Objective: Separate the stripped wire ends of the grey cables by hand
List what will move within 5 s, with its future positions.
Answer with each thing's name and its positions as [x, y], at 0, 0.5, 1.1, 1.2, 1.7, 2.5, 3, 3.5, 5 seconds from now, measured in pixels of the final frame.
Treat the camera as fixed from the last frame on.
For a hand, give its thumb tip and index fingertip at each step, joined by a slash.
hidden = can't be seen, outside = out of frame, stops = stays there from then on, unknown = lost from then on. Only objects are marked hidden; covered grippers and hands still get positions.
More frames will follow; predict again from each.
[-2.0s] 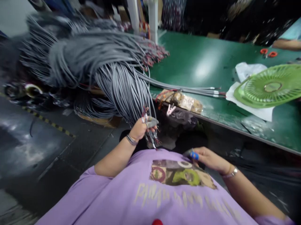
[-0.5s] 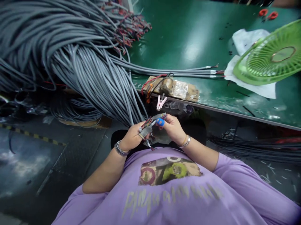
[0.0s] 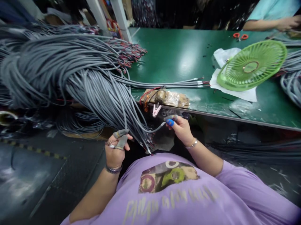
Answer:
bunch of grey cables with stripped ends: [125, 128] [142, 134] [147, 135] [147, 133] [139, 128] [143, 129] [141, 129] [139, 129] [145, 121]
left hand: [127, 136]/[127, 133] [154, 135]/[154, 132] [152, 134]/[150, 137] [152, 133]/[150, 138] [148, 125]/[148, 129] [152, 130]/[150, 136] [150, 128]/[149, 133] [148, 127]/[147, 131] [156, 120]/[154, 126]
right hand: [166, 121]/[164, 122] [152, 132]/[155, 131] [152, 127]/[156, 127] [152, 126]/[157, 127] [153, 129]/[157, 130] [149, 126]/[152, 127] [149, 126]/[153, 127] [150, 129]/[154, 129] [161, 101]/[154, 110]

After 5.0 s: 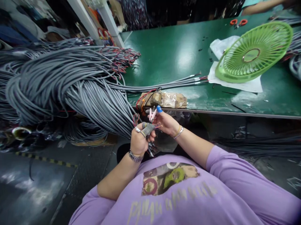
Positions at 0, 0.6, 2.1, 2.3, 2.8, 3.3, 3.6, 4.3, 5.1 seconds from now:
bunch of grey cables with stripped ends: [141, 127] [141, 129] [140, 129] [141, 131] [140, 130] [139, 130] [140, 131] [142, 134] [142, 134]
left hand: [153, 124]/[152, 131] [153, 127]/[152, 134] [152, 125]/[151, 133] [151, 128]/[151, 134] [149, 125]/[149, 131] [150, 126]/[150, 132] [147, 129]/[148, 132] [150, 132]/[149, 134] [152, 131]/[152, 138]
right hand: [157, 103]/[151, 114] [157, 103]/[150, 112] [157, 104]/[149, 112] [157, 104]/[149, 113] [155, 105]/[149, 113] [157, 105]/[150, 113] [156, 104]/[149, 115] [150, 128]/[152, 128] [148, 127]/[152, 127]

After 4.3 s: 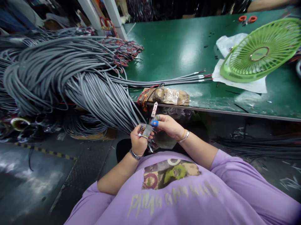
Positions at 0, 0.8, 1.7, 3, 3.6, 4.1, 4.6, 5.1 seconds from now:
left hand: [151, 127]/[150, 130] [153, 127]/[152, 133] [153, 121]/[153, 128] [152, 121]/[152, 124] [147, 121]/[148, 124] [148, 119]/[148, 122] [148, 123]/[149, 127] [156, 130]/[153, 134]
right hand: [152, 123]/[154, 124] [150, 123]/[153, 123] [158, 101]/[152, 112] [159, 98]/[151, 109] [158, 101]/[151, 109] [156, 100]/[152, 108] [157, 106]/[152, 118] [152, 124]/[155, 125]

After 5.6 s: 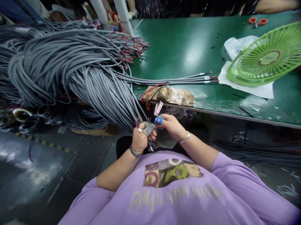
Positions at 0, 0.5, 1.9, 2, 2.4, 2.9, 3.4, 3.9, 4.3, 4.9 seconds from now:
left hand: [153, 124]/[153, 131] [152, 120]/[152, 124] [156, 127]/[156, 133] [158, 128]/[157, 134] [152, 124]/[152, 130] [152, 117]/[151, 121] [155, 119]/[154, 124] [155, 126]/[154, 130] [154, 123]/[154, 131] [160, 129]/[158, 135]
right hand: [155, 119]/[159, 123] [164, 99]/[155, 110] [156, 122]/[159, 123] [154, 123]/[159, 124] [161, 108]/[159, 116] [165, 101]/[159, 111] [165, 98]/[155, 108] [156, 121]/[159, 122] [159, 118]/[158, 122] [159, 116]/[161, 118]

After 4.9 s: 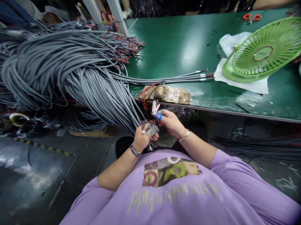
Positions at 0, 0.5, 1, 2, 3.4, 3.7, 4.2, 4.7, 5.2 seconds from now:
bunch of grey cables with stripped ends: [146, 128] [143, 128] [141, 127] [142, 121] [143, 121] [143, 124] [143, 122] [144, 121] [141, 123]
left hand: [158, 128]/[156, 134] [151, 126]/[152, 131] [150, 124]/[151, 130] [154, 119]/[155, 124] [153, 118]/[153, 124] [151, 121]/[152, 127] [151, 118]/[152, 122] [152, 118]/[152, 123] [147, 122]/[147, 123]
right hand: [156, 115]/[158, 117] [150, 122]/[152, 123] [155, 117]/[154, 120] [160, 96]/[152, 107] stops

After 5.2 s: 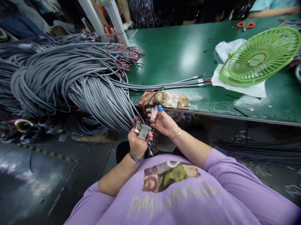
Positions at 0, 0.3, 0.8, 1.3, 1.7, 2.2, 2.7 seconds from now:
bunch of grey cables with stripped ends: [141, 128] [143, 131] [147, 131] [149, 131] [147, 134] [136, 132] [137, 135]
left hand: [146, 127]/[147, 129] [148, 128]/[146, 126] [149, 127]/[149, 127] [151, 128]/[150, 130] [151, 131]/[149, 132] [142, 130]/[143, 133] [143, 130]/[149, 132]
right hand: [157, 104]/[150, 112] [157, 106]/[152, 114] [156, 106]/[153, 112] [155, 106]/[152, 111] [159, 106]/[153, 113] [152, 127]/[151, 127] [161, 119]/[163, 124]

